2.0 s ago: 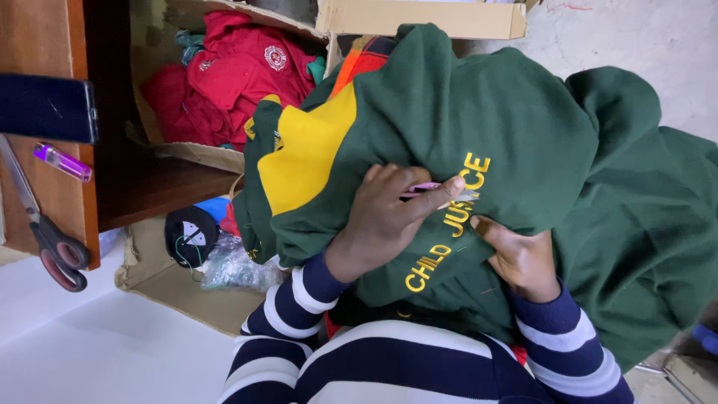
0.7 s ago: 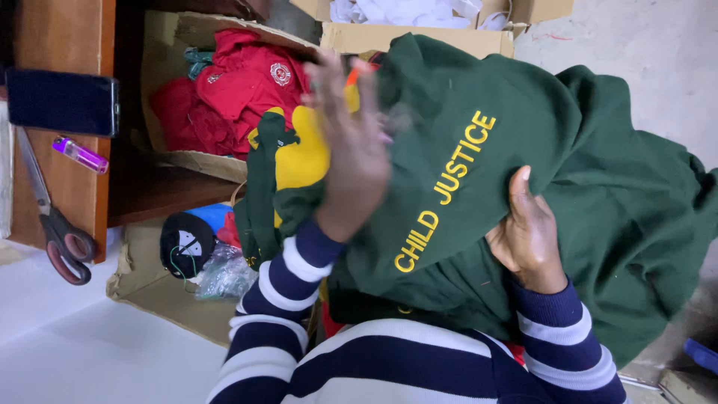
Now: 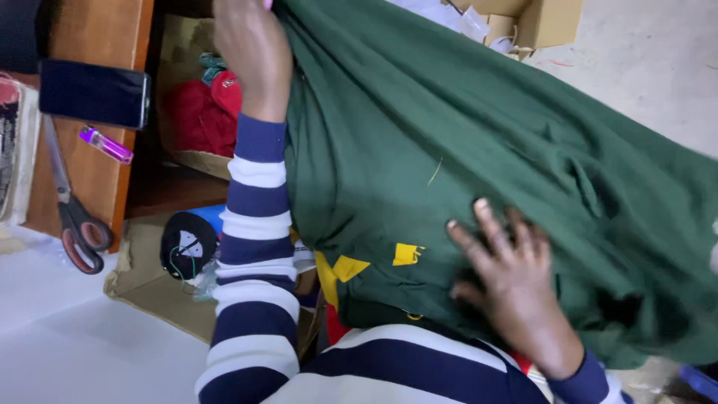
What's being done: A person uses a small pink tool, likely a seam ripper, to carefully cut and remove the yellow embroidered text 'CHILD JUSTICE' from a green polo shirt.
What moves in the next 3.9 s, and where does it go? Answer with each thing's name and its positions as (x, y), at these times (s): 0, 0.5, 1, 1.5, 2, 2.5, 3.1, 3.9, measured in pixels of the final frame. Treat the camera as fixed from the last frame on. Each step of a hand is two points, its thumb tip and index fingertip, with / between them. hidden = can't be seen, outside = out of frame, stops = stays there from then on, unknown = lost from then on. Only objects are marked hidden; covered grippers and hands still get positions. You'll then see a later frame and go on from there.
small pink thread snips: (267, 4) (71, 152) (238, 251) (392, 231) (404, 249) (415, 266) (410, 268) (402, 226)
green polo shirt with yellow lettering: (449, 168) (298, 126) (281, 176) (284, 181) stops
green polo shirt with yellow lettering: hidden (456, 211) (456, 211) (456, 211) (456, 211) (499, 206) (493, 207) (515, 207)
left hand: (252, 17)/(262, 6) (65, 155)/(47, 114) (227, 265)/(241, 258) (407, 247)/(415, 211) (396, 232)/(399, 210) (418, 281)/(424, 246) (406, 281)/(413, 270) (434, 247)/(427, 257)
right hand: (463, 285)/(464, 234) (430, 49)/(422, 37) (337, 163)/(330, 151) (429, 277)/(415, 264) (446, 254)/(452, 260) (448, 283)/(450, 287) (437, 298)/(438, 307) (498, 260)/(472, 263)

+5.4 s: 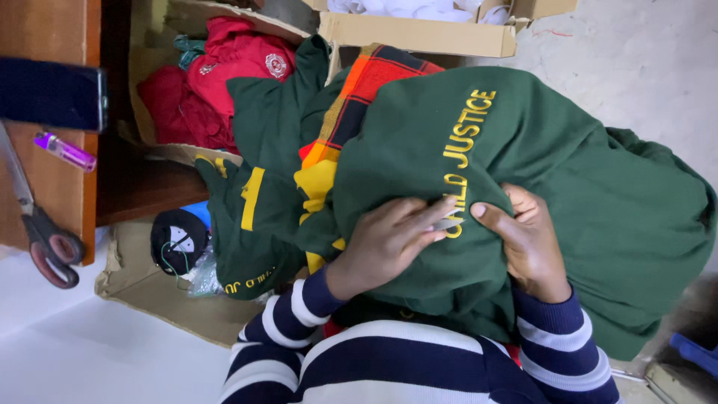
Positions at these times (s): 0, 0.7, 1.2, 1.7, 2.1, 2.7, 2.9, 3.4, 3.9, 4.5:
left hand: (448, 244)/(453, 210) (436, 244)/(444, 224) (437, 243)/(445, 222) (442, 243)/(449, 225) (440, 241)/(446, 224) (445, 235)/(451, 212) stops

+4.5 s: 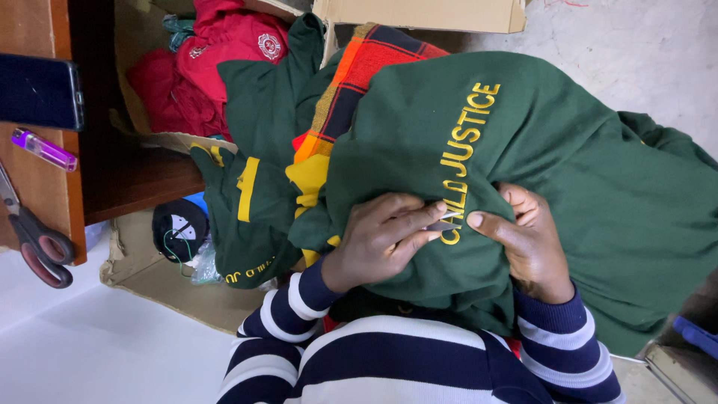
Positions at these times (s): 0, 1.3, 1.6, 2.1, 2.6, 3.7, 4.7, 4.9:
small pink thread snips: (439, 223) (440, 217) (440, 217) (443, 218) (441, 215) (414, 210) (438, 196) (439, 196)
left hand: (440, 236)/(446, 217) (439, 231)/(448, 208) (440, 232)/(449, 207) (443, 232)/(449, 211) (439, 225)/(446, 212) (442, 224)/(448, 196) (438, 209)/(445, 186) (440, 208)/(447, 185)
right hand: (471, 223)/(495, 227) (470, 222)/(496, 223) (469, 222)/(495, 224) (467, 224)/(494, 225) (469, 223)/(492, 219) (476, 166)/(474, 192) (479, 171)/(476, 183) (480, 170)/(474, 182)

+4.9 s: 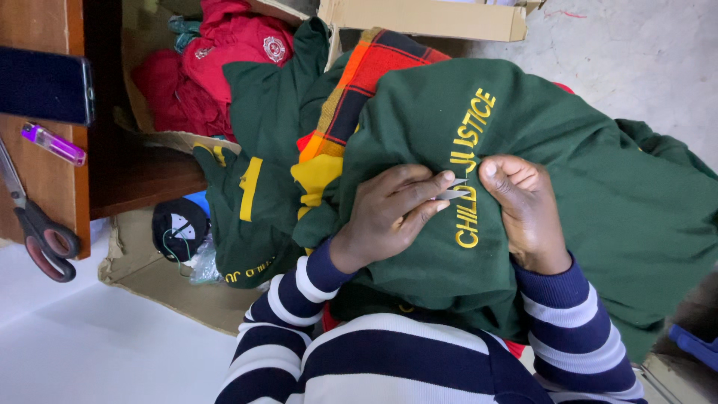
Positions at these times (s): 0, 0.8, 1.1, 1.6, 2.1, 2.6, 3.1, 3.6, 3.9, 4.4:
small pink thread snips: (445, 193) (448, 191) (445, 183) (445, 185) (386, 157) (277, 161) (281, 169) (285, 178) (269, 139) (236, 57)
green polo shirt with yellow lettering: (265, 164) (265, 164) (265, 164) (265, 164) (265, 164) (265, 160) (269, 126) (259, 124) (253, 121) (255, 106)
left hand: (446, 205)/(454, 183) (446, 202)/(455, 190) (443, 197)/(450, 178) (442, 196)/(450, 179) (382, 165)/(389, 144) (273, 176)/(279, 158) (263, 229)/(259, 233) (291, 184)/(294, 171) (289, 132)/(284, 99) (244, 69)/(243, 55)
right hand: (484, 171)/(479, 182) (479, 168)/(472, 179) (477, 175)/(475, 180) (475, 178)/(471, 183) (492, 167)/(480, 180) (490, 169)/(482, 181) (485, 168)/(478, 182) (460, 194)/(468, 192) (459, 196)/(467, 198) (472, 185)/(476, 209)

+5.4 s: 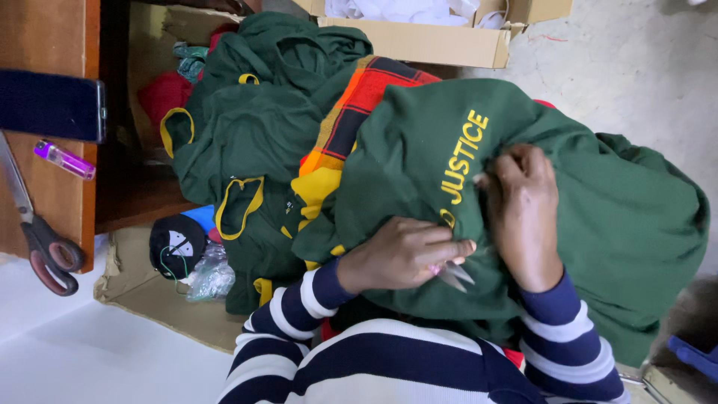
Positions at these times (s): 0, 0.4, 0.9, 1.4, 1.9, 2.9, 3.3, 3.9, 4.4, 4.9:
small pink thread snips: (449, 273) (461, 278) (475, 316) (473, 211) (472, 224) (464, 221) (469, 219) (464, 208) stops
green polo shirt with yellow lettering: (494, 202) (501, 200) (513, 209) (520, 206) (518, 208) stops
left hand: (460, 264)/(478, 252) (468, 272)/(497, 251) (486, 325)/(491, 319) (473, 231)/(483, 189) (471, 242)/(485, 218) (465, 236)/(479, 217) (465, 232)/(480, 212) (462, 227)/(477, 203) (461, 219)/(477, 209) (458, 216)/(477, 207)
right hand: (480, 182)/(494, 175) (546, 141)/(563, 143) (481, 193)/(470, 214) (509, 174)/(491, 216) (509, 191)/(495, 227) (505, 190)/(492, 229) (517, 190)/(495, 218) (516, 191)/(500, 221) (510, 195)/(495, 220) (507, 188)/(493, 219)

